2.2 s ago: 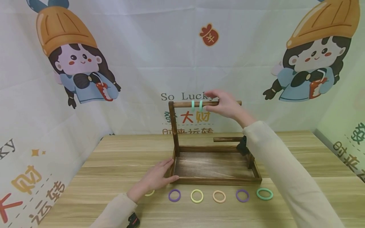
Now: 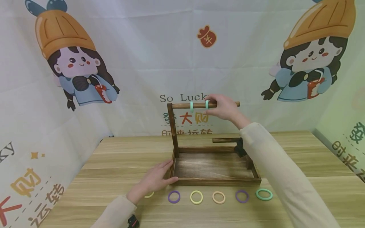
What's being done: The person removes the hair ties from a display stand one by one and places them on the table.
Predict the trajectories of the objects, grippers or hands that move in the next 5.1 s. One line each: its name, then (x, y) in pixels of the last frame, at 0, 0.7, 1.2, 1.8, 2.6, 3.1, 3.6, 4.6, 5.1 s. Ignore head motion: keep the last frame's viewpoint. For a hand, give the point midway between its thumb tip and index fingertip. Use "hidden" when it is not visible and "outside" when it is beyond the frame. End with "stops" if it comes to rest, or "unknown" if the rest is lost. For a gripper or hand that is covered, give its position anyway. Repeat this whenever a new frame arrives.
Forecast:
mint green hair tie: (207, 105) (217, 103) (223, 102) (231, 103) (242, 104) (249, 108) (255, 112) (264, 129) (268, 140)
right hand: (198, 107) (208, 106) (213, 105) (221, 105) (230, 107) (237, 110) (242, 113) (250, 129) (254, 138)

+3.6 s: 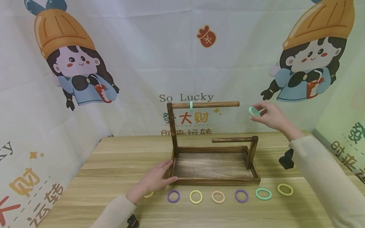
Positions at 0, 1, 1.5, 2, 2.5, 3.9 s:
mint green hair tie: (254, 112) (263, 129) (267, 140) (270, 151) (277, 160) (302, 181)
right hand: (242, 113) (250, 129) (253, 138) (256, 149) (262, 156) (285, 176)

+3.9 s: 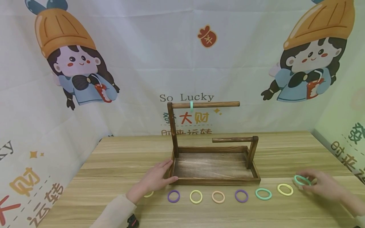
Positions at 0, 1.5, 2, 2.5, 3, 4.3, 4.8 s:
right hand: (285, 176) (279, 160) (268, 141) (258, 124) (246, 110) (207, 97) (192, 99)

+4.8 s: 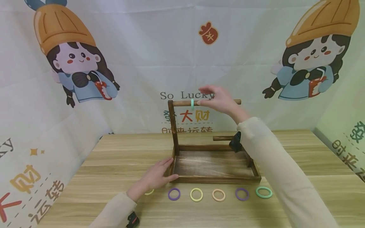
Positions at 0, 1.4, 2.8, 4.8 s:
mint green hair tie: (192, 104) (192, 103) (206, 103) (236, 101)
right hand: (193, 97) (185, 105) (197, 105) (224, 104)

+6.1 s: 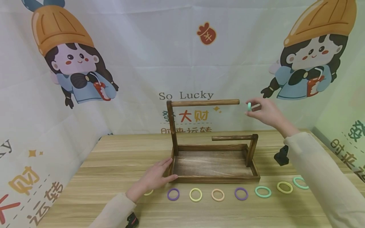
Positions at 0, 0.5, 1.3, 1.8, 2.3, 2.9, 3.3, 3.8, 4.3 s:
mint green hair tie: (249, 107) (253, 111) (260, 119) (264, 127) (270, 134) (276, 143) (287, 155) (301, 164) (314, 172)
right hand: (236, 109) (240, 113) (247, 121) (250, 128) (255, 134) (262, 142) (271, 152) (283, 161) (295, 169)

